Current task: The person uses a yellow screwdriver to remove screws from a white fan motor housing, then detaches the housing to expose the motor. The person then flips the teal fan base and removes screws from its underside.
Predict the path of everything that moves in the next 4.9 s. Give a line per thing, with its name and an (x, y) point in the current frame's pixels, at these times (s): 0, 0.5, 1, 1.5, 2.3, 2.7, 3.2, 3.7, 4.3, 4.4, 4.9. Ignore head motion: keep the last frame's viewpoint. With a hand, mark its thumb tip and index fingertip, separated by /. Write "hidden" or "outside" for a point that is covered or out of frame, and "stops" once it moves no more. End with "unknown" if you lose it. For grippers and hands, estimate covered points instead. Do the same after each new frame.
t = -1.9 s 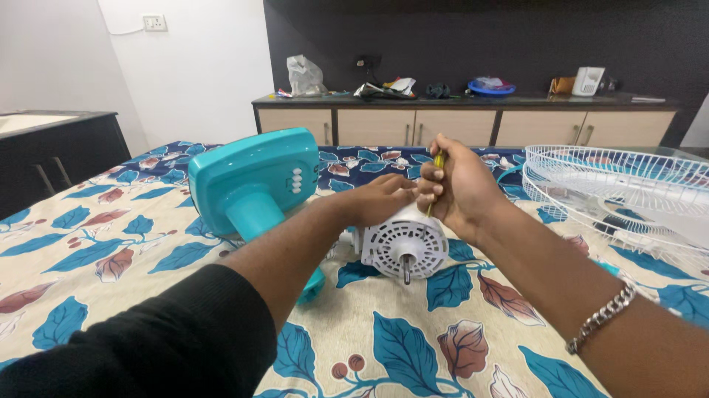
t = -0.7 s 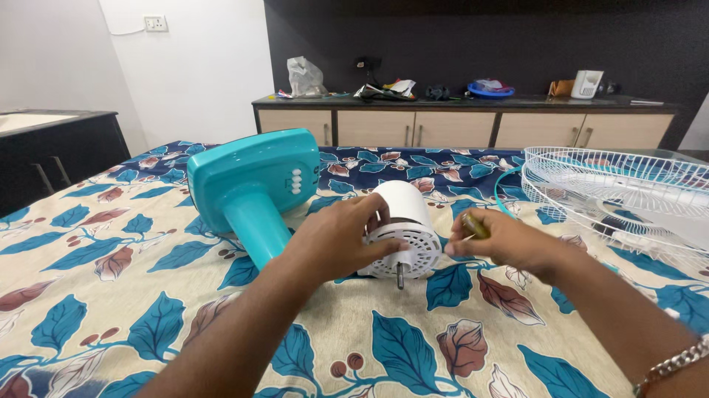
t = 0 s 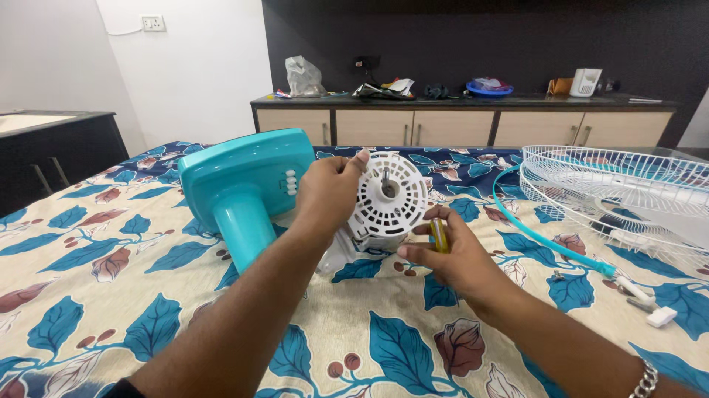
yellow screwdriver: (440, 238) (439, 226) (415, 213) (423, 194) (440, 184) (433, 185) (465, 145) (462, 171) (438, 188) (437, 191) (442, 200)
fan motor with white perforated front plate: (389, 195) (391, 199) (365, 197) (359, 193) (374, 205) (381, 210) (382, 206) (380, 215) (383, 210) (383, 213) (388, 223)
white cylindrical motor housing: (385, 237) (383, 241) (398, 222) (390, 226) (411, 237) (416, 239) (424, 233) (428, 234) (422, 224) (422, 226) (415, 200)
left hand: (365, 151)/(361, 175) (377, 196)/(362, 158) (380, 257)/(343, 143) (366, 242)/(348, 150) (380, 258)/(365, 158) (383, 269)/(376, 159) (389, 266)/(381, 154) (384, 270)/(388, 167) (388, 262)/(380, 159) (384, 264)/(381, 163) (391, 277)/(386, 181)
right hand: (403, 252)/(422, 222) (398, 247)/(422, 182) (387, 239)/(398, 177) (405, 196)/(406, 175) (441, 164)/(440, 174) (425, 165)/(421, 169) (448, 122)/(458, 123) (465, 147)/(458, 161) (408, 261)/(407, 176) (406, 257)/(408, 178) (429, 251)/(407, 182)

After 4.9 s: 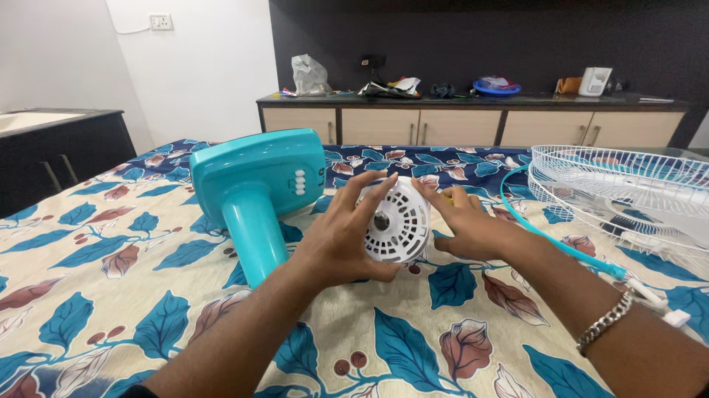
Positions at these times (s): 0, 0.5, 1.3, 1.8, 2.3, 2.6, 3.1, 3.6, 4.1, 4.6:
yellow screwdriver: (448, 199) (449, 220) (411, 181) (397, 177) (409, 181) (416, 183) (427, 186) (474, 188) (461, 196) (449, 202)
fan motor with white perforated front plate: (393, 222) (397, 235) (360, 193) (356, 191) (342, 212) (333, 218) (356, 189) (389, 207) (394, 209) (394, 211)
white cylindrical motor housing: (420, 199) (412, 194) (393, 202) (388, 210) (384, 217) (377, 215) (404, 203) (418, 183) stops
left hand: (395, 275)/(392, 180) (394, 288)/(401, 197) (381, 225)/(344, 161) (372, 210)/(341, 164) (346, 191)/(336, 188) (334, 187)/(340, 204) (375, 218)/(342, 155) (403, 252)/(396, 162) (402, 255)/(404, 169) (404, 256)/(405, 174)
right hand: (434, 250)/(412, 182) (406, 289)/(414, 216) (375, 252)/(386, 181) (367, 248)/(376, 181) (358, 225)/(381, 163) (376, 249)/(386, 185) (411, 217)/(416, 175) (463, 174)/(452, 184) (441, 201)/(439, 195) (427, 211)/(430, 200)

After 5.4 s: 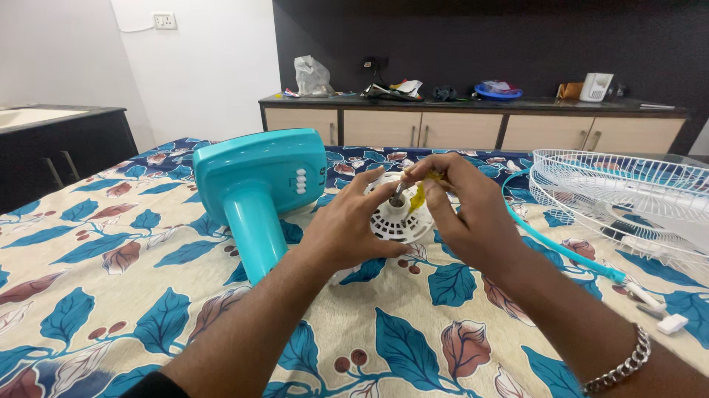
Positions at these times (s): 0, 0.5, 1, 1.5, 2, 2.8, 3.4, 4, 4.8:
yellow screwdriver: (421, 193) (405, 196) (417, 198) (418, 195) (415, 197) (403, 196) (418, 190) (409, 189) (405, 190)
left hand: (409, 261)/(402, 183) (404, 258)/(400, 189) (401, 257)/(396, 190) (402, 256)/(394, 190) (397, 256)/(395, 191) (397, 256)/(393, 185) (396, 257)/(393, 191) stops
right hand: (423, 181)/(412, 168) (406, 193)/(396, 169) (418, 194)/(411, 166) (416, 191)/(409, 160) (416, 186)/(402, 166) (410, 183)/(389, 186) (411, 191)/(411, 141) (417, 180)/(389, 160) (409, 187)/(400, 162)

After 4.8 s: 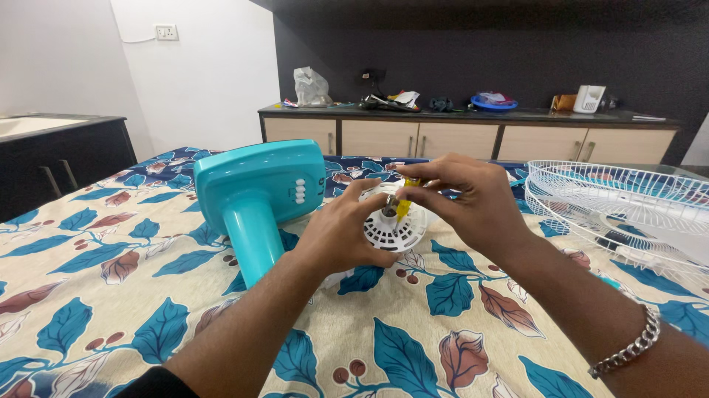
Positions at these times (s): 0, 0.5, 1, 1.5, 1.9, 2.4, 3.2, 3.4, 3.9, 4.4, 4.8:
left hand: (395, 266)/(391, 202) (393, 267)/(392, 203) (396, 263)/(392, 199) (394, 265)/(391, 201) (394, 264)/(390, 200) (395, 264)/(391, 199) (395, 264)/(394, 198) (391, 264)/(389, 196) (392, 259)/(392, 197) (390, 253)/(391, 192) (384, 251)/(393, 194)
right hand: (409, 197)/(401, 172) (414, 204)/(393, 187) (410, 198)/(398, 173) (431, 199)/(393, 186) (416, 195)/(406, 159) (411, 190)/(398, 164) (403, 199)/(387, 179) (403, 204)/(372, 197) (409, 170)/(399, 184) (429, 153)/(424, 187) (390, 165)/(389, 193)

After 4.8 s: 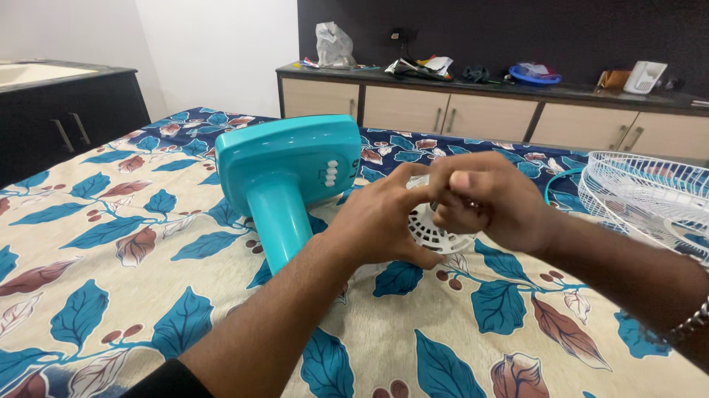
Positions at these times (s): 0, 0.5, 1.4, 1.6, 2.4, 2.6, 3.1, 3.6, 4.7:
yellow screwdriver: (470, 206) (453, 195) (463, 214) (453, 205) (465, 205) (468, 205) (454, 197) (447, 195) (446, 197)
left hand: (434, 269)/(447, 202) (432, 268)/(444, 184) (429, 272)/(438, 203) (427, 272)/(435, 200) (429, 272)/(434, 201) (426, 273)/(436, 201) (425, 272)/(435, 195) stops
right hand: (461, 175)/(455, 209) (469, 151)/(474, 126) (495, 160)/(483, 144) (464, 154)/(475, 144) (465, 165)/(465, 162) (490, 157)/(500, 147) (445, 183)/(455, 161) (435, 201)/(425, 142) (450, 195)/(429, 166)

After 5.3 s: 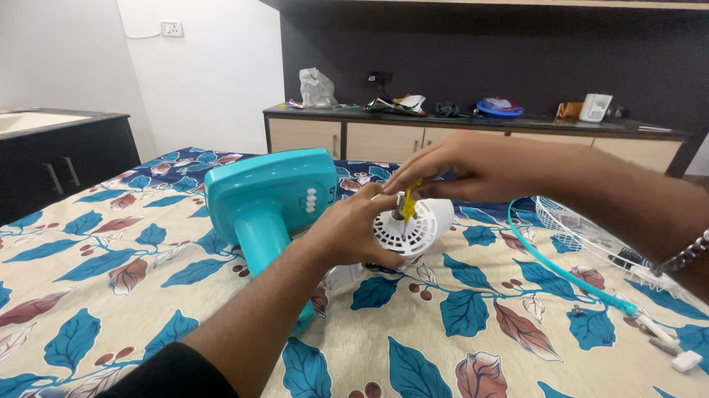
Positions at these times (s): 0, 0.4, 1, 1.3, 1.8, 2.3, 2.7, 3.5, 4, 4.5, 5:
yellow screwdriver: (410, 201) (409, 197) (412, 207) (417, 210) (423, 219) (428, 218) (417, 228) (449, 247) (463, 256) (474, 271) (477, 277)
fan motor with white perforated front plate: (403, 226) (402, 226) (401, 227) (402, 229) (412, 242) (411, 239) (412, 239) (415, 234) (415, 241) (427, 264) (436, 268)
left hand: (398, 269)/(399, 203) (397, 268)/(404, 200) (398, 269)/(402, 202) (398, 271)/(403, 205) (406, 294)/(405, 221) (408, 291)/(410, 219) (410, 288)/(414, 211) (417, 291)/(417, 219) (414, 290)/(417, 213) (430, 286)/(419, 229) (454, 309)/(446, 268)
right hand: (425, 197)/(390, 190) (400, 188)/(385, 163) (422, 207)/(402, 184) (418, 228)/(401, 197) (432, 224)/(403, 193) (432, 224)/(413, 192) (437, 235)/(408, 210) (505, 160)/(487, 169) (434, 251)/(430, 241) (446, 265)/(446, 252) (449, 274)/(456, 255)

